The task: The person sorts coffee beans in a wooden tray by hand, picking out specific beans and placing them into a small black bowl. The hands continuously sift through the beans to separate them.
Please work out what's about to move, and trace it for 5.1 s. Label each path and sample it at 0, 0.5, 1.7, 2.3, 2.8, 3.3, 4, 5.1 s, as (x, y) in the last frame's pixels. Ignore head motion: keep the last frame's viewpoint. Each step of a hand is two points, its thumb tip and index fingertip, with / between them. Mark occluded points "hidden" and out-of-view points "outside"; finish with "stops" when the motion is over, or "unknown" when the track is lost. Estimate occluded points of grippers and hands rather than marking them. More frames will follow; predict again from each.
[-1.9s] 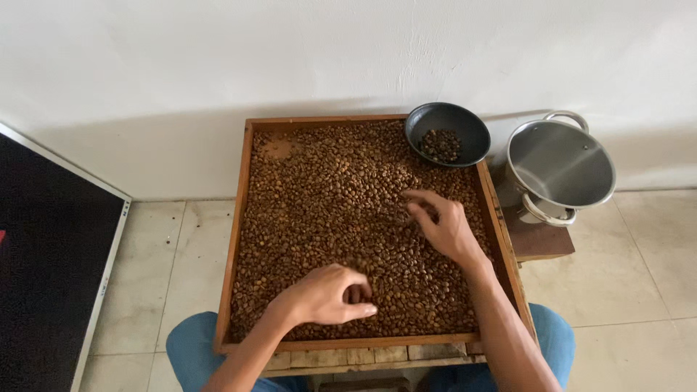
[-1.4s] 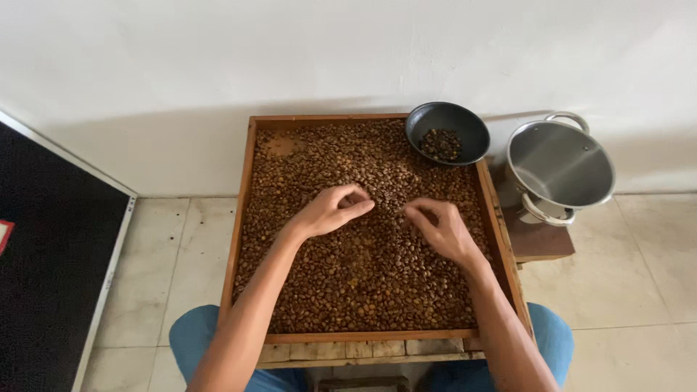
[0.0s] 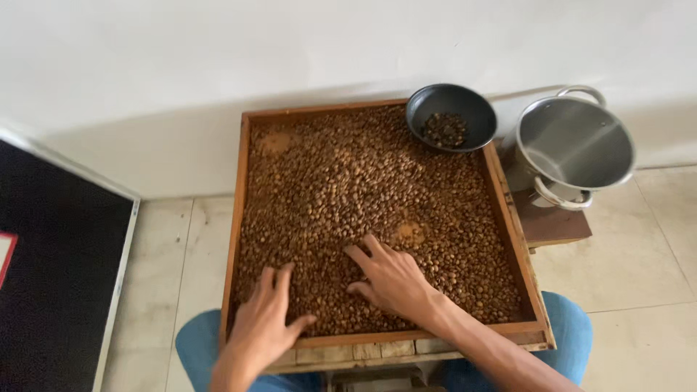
left hand: (318, 318)/(290, 263) (334, 326)/(326, 251) (393, 305)/(406, 249) (381, 207)/(403, 174) (348, 247)/(332, 193) (350, 244)/(337, 193) (348, 244)/(339, 195) (317, 225)/(318, 202)
right hand: (350, 286)/(350, 247) (436, 312)/(461, 244) (444, 187)/(429, 175) (446, 181)/(436, 174) (394, 208)/(400, 175) (374, 246)/(374, 239) (375, 240)/(377, 237) (416, 171)/(403, 159)

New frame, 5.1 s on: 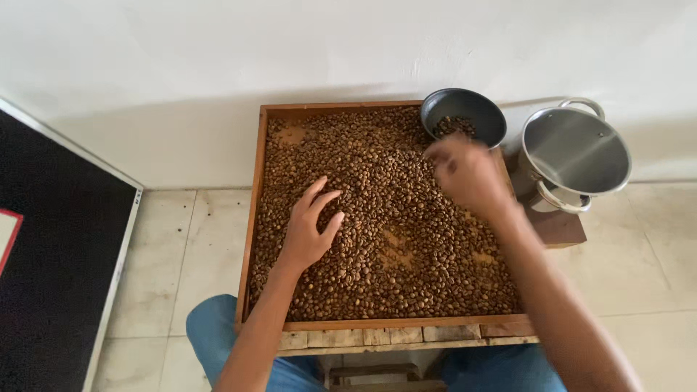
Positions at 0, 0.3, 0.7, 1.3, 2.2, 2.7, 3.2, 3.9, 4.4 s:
left hand: (341, 213)/(341, 192) (335, 215)/(325, 187) (321, 207)/(321, 210) (397, 206)/(402, 202) (389, 209)/(394, 201) (355, 219)/(361, 215) (360, 223)/(366, 218) (354, 220)/(364, 217) (353, 217)/(361, 215)
right hand: (437, 167)/(425, 155) (398, 207)/(400, 182) (378, 240)/(370, 228) (421, 234)/(406, 226) (444, 192)/(431, 187) (412, 223)/(407, 219) (411, 241)/(410, 234) (447, 139)/(463, 139) (424, 252)/(433, 219)

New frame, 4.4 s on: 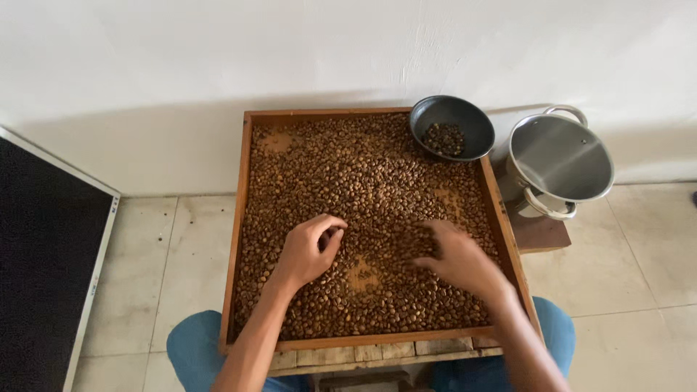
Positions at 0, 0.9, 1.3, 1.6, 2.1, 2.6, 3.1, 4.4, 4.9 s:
left hand: (340, 230)/(348, 227) (341, 227)/(347, 223) (344, 226)/(348, 224) (345, 227)/(350, 222) (340, 226)/(346, 222) (335, 224)/(342, 216) (365, 265)/(374, 257) (318, 282)/(315, 262) (315, 278)/(313, 261)
right hand: (414, 264)/(422, 230) (420, 222)/(420, 213) (420, 219)/(419, 210) (432, 183)/(427, 173) (436, 218)/(452, 204) (353, 264)/(347, 239) (426, 212)/(409, 202) (392, 228)/(384, 222) (351, 241)/(343, 231)

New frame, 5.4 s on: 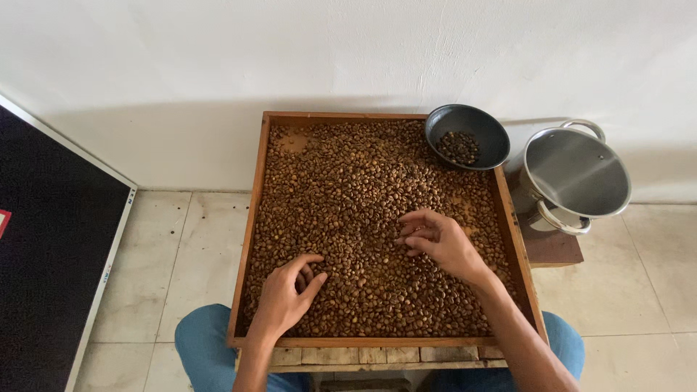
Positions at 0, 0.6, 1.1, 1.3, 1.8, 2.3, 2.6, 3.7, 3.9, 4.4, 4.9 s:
left hand: (323, 276)/(323, 260) (323, 276)/(323, 260) (320, 271)/(320, 249) (351, 262)/(354, 247) (359, 252)/(357, 253) (362, 244)/(364, 246) (362, 247)/(368, 244) (362, 248)/(366, 244) (362, 247)/(367, 248) (349, 232)/(353, 222) (363, 242)/(365, 231)
right hand: (407, 240)/(400, 223) (387, 236)/(380, 228) (378, 241)/(369, 240) (373, 245)/(369, 241) (407, 218)/(400, 210) (425, 236)/(413, 230) (416, 288)/(407, 276) (435, 220)/(425, 222) (463, 143)/(467, 146) (387, 206)/(410, 188) (393, 250)/(381, 224)

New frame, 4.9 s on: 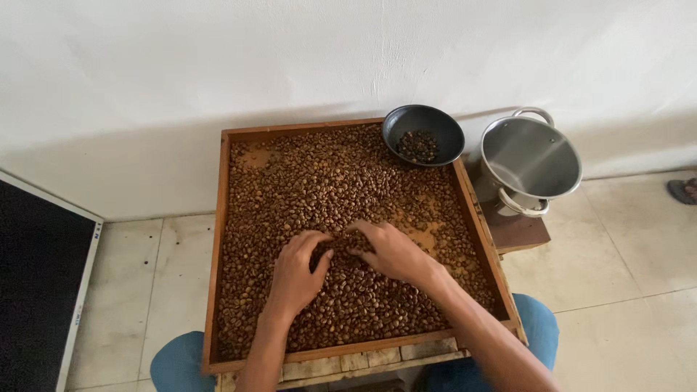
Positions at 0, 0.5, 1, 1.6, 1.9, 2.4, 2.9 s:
left hand: (331, 250)/(332, 238) (332, 252)/(337, 242) (336, 252)/(336, 240) (333, 253)/(336, 241) (332, 253)/(333, 240) (330, 253)/(333, 241) (312, 240)/(314, 229)
right hand: (362, 253)/(348, 230) (421, 196)/(416, 192) (407, 201)/(411, 195) (415, 177)/(412, 177) (406, 161)/(405, 148) (367, 186)/(361, 161) (314, 224)/(316, 207)

